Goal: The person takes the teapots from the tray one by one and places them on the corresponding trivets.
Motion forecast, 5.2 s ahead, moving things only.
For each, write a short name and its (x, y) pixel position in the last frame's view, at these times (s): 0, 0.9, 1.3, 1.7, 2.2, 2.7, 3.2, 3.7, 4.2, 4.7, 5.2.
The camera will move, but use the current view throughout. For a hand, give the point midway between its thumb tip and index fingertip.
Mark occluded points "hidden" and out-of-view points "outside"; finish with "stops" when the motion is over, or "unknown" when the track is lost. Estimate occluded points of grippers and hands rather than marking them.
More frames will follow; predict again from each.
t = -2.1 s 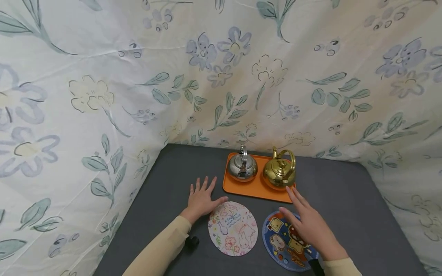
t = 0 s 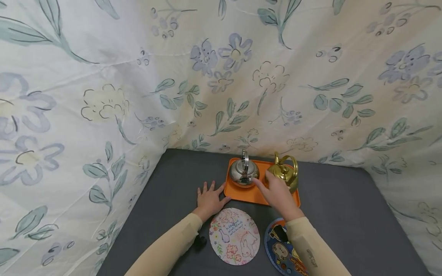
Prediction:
silver teapot: (244, 172) (244, 172) (244, 172) (244, 172) (238, 172) (241, 171) (240, 170) (241, 175) (241, 181) (242, 187) (240, 193)
right hand: (261, 175) (246, 168) (245, 165) (242, 165) (243, 167) (248, 164) (249, 164) (250, 165) (250, 170) (251, 177) (250, 184)

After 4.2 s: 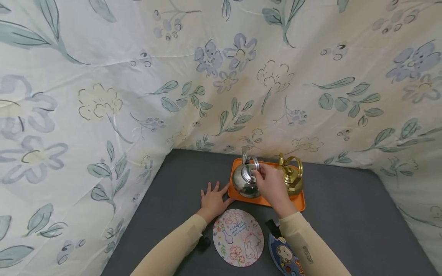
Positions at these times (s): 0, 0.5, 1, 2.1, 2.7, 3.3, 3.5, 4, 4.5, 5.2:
silver teapot: (247, 180) (247, 186) (246, 193) (243, 205) (242, 212) (239, 219) (239, 220) (239, 223) stops
right hand: (255, 170) (257, 177) (255, 183) (252, 197) (251, 204) (247, 211) (247, 213) (246, 216) (245, 221) (251, 213)

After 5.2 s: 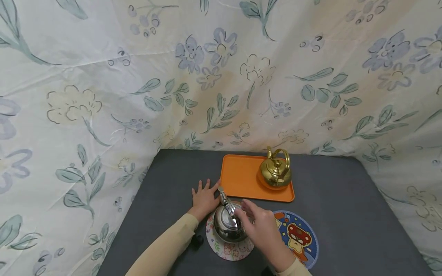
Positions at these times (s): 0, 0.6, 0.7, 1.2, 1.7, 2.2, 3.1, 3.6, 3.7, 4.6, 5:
right hand: (239, 207) (257, 183) (260, 179) (273, 166) (282, 160) (285, 156) (286, 158) (285, 157) (285, 161) (288, 160) (290, 162)

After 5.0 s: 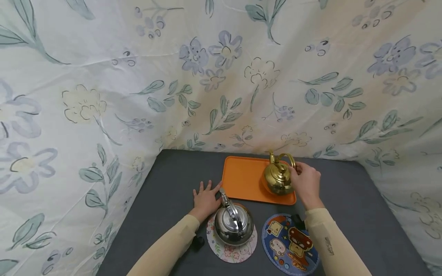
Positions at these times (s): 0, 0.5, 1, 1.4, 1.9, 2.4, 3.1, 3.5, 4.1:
gold teapot: (279, 177) (281, 181) (283, 186) (286, 193) (290, 203) (296, 215) (303, 231) (302, 235) (303, 236)
right hand: (294, 166) (298, 169) (302, 174) (306, 184) (311, 196) (317, 209) (328, 229) stops

